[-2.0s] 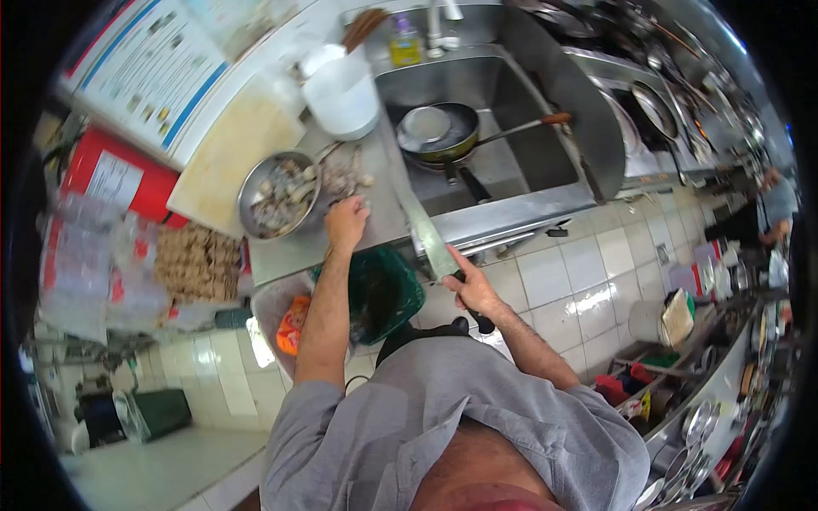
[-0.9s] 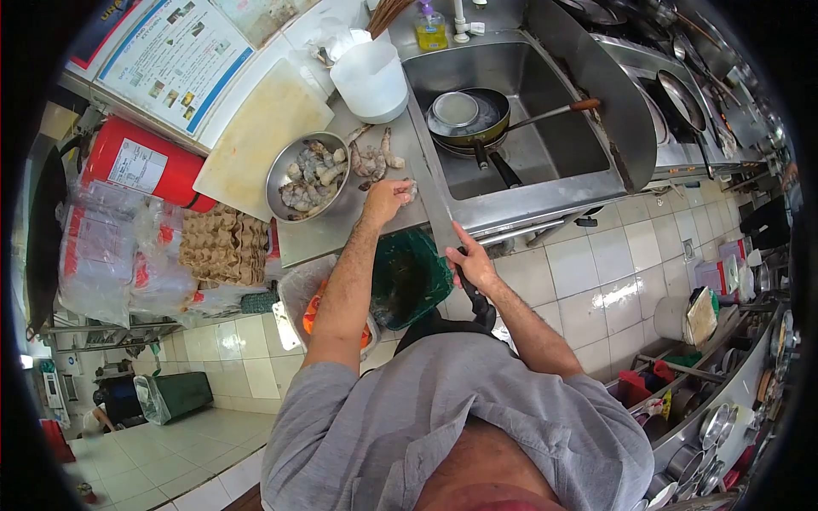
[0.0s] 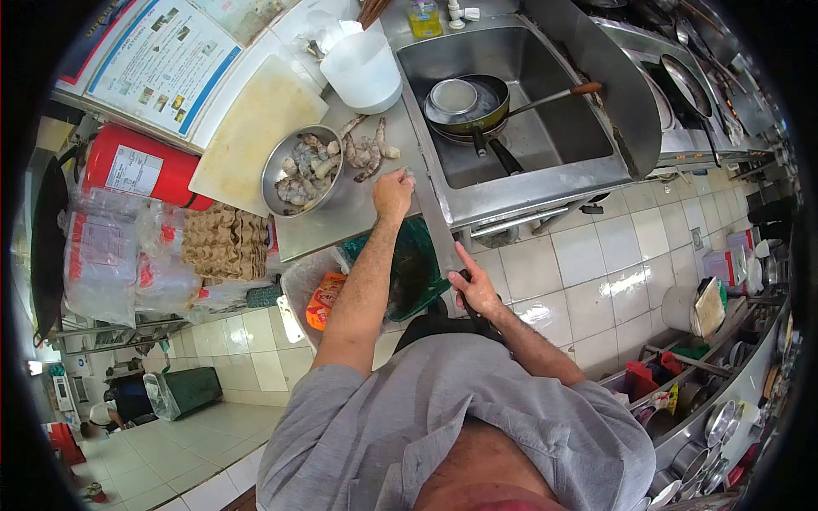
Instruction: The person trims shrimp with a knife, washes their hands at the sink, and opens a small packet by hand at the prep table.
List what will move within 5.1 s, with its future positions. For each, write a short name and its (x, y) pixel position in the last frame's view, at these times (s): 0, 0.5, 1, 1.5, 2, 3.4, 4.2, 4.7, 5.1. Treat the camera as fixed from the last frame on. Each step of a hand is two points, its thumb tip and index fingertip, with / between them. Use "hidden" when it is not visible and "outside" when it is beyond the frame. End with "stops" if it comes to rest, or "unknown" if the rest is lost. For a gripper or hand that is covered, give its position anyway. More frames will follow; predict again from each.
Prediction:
long black-handled knife: (445, 250) (449, 253) (460, 262) (467, 264) (476, 230) (456, 218) (451, 217) (440, 210) (439, 210)
right hand: (449, 275)/(457, 242) (454, 284)/(462, 250) (473, 300)/(477, 267) (483, 300)/(483, 267) (497, 272)/(491, 228) (494, 265)/(471, 225) (483, 262)/(466, 223) (470, 252)/(453, 216) (467, 258)/(455, 216)

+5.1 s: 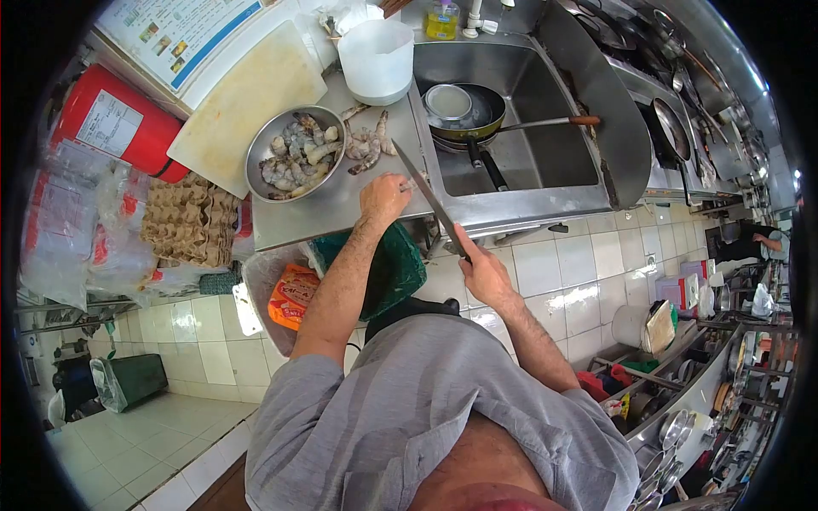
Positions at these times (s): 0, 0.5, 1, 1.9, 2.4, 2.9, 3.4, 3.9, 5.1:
long black-handled knife: (442, 216) (446, 228) (433, 211) (443, 225) (439, 221) (435, 220) (442, 230) (435, 220) (457, 232)
right hand: (464, 267)/(459, 224) (472, 277)/(462, 239) (456, 258)/(448, 218) (468, 274)/(458, 235) (463, 268)/(455, 228) (458, 265)/(447, 227) (471, 278)/(460, 241) (459, 265)/(449, 227) (491, 280)/(477, 243)

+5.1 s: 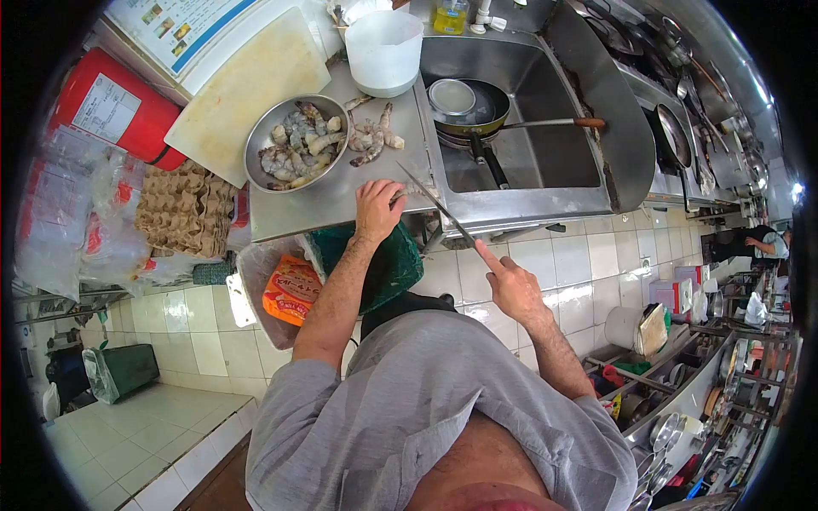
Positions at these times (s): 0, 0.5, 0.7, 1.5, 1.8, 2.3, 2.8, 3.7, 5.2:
long black-handled knife: (460, 229) (442, 221) (461, 226) (474, 229) (483, 224) (455, 232) (456, 231) (466, 232) (464, 253)
raw peeled shrimp: (412, 190) (412, 192) (419, 194) (427, 197) (404, 158) (409, 170) (423, 171) (429, 175) (438, 184)
left hand: (403, 198)/(401, 188) (402, 199)/(400, 185) (416, 196)/(416, 180) (427, 201)/(426, 181) (416, 169)/(411, 150) (414, 190)/(402, 172) (417, 189)/(411, 176) (430, 196)/(422, 182) (428, 204)/(423, 194)
right hand: (493, 279)/(481, 241) (478, 269)/(463, 231) (489, 282)/(481, 241) (492, 281)/(491, 241) (491, 279)/(500, 238) (463, 270)/(468, 229) (472, 280)/(474, 238) (474, 271)/(482, 234) (484, 306)/(481, 265)

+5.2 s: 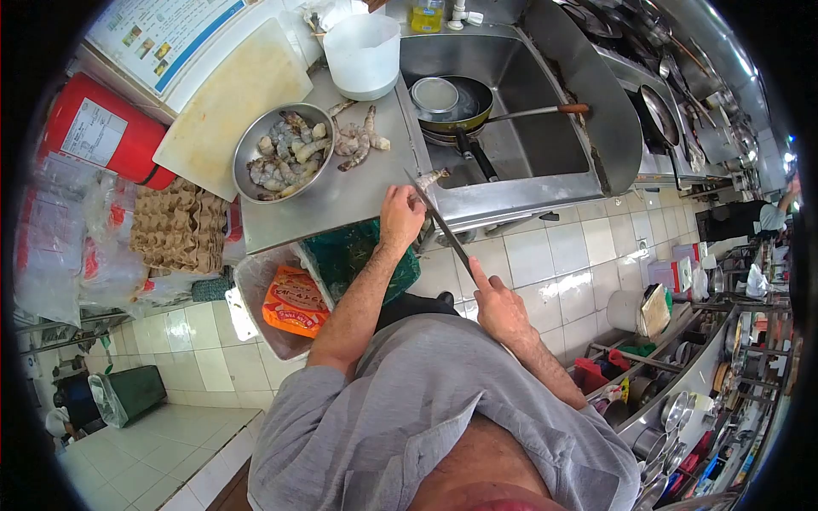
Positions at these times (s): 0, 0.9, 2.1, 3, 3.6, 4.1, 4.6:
long black-handled knife: (458, 248) (490, 222) (458, 225) (435, 222) (437, 243) (439, 255) (445, 255)
raw peeled shrimp: (427, 181) (342, 118) stops
left hand: (418, 202)/(412, 193) (314, 125)/(310, 116) (394, 173)/(398, 160) (395, 176)/(394, 162) (399, 177)/(390, 164) (387, 187)/(381, 165) (391, 183)/(380, 161)
right hand: (482, 299)/(475, 258) (496, 276)/(507, 238) (470, 274)/(477, 236) (438, 241)/(443, 211) (447, 276)/(449, 244) (451, 290)/(451, 257) (457, 287)/(456, 254)

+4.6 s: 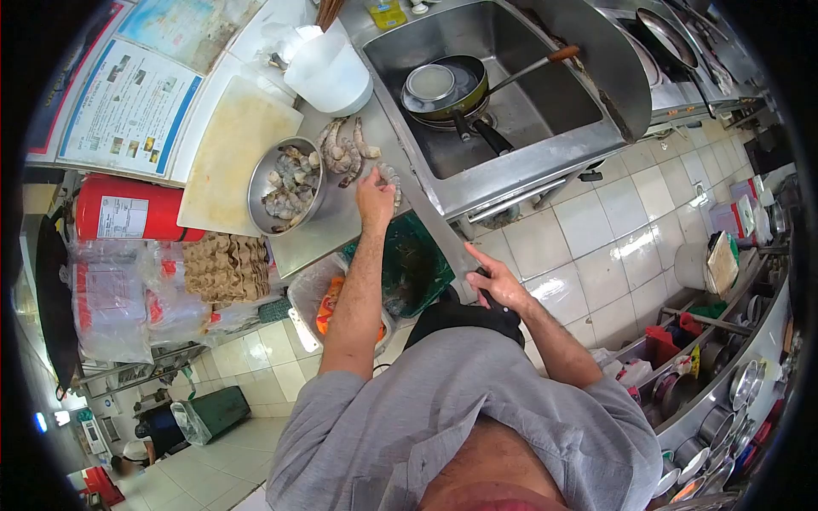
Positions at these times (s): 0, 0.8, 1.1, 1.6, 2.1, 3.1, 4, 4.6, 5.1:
long black-handled knife: (451, 248) (473, 251) (476, 250) (450, 208) (447, 203) (435, 206) (428, 207) (434, 215) (423, 206)
left hand: (391, 187)/(376, 168) (393, 186)/(378, 168) (393, 185)/(380, 168) (398, 185)/(394, 178) (389, 187)/(383, 175) (392, 188)/(383, 177) (388, 193)/(383, 184) stops
right hand: (468, 279)/(465, 244) (499, 278)/(489, 247) (505, 280)/(494, 248) (483, 246)/(466, 208) (488, 246)/(468, 211) (473, 247)/(453, 211) (461, 241)/(442, 205) (473, 256)/(452, 222) (460, 246)/(441, 210)

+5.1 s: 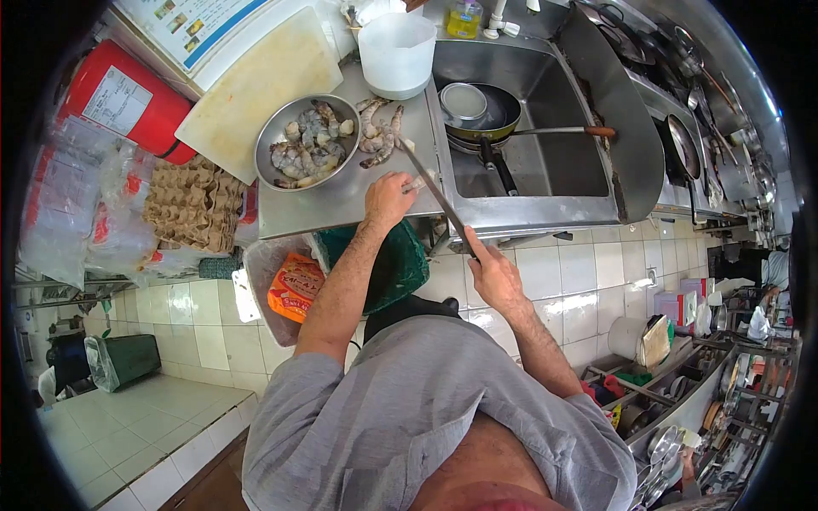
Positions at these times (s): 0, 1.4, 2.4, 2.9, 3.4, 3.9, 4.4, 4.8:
long black-handled knife: (452, 217) (457, 233) (456, 235) (444, 219) (443, 224) (449, 230) (441, 220) (454, 238)
right hand: (473, 265)/(469, 227) (481, 283)/(475, 247) (481, 285)/(472, 250) (469, 267)/(462, 231) (467, 270)/(458, 235) (475, 278)/(466, 244) (464, 264)/(459, 228) (482, 289)/(475, 254)

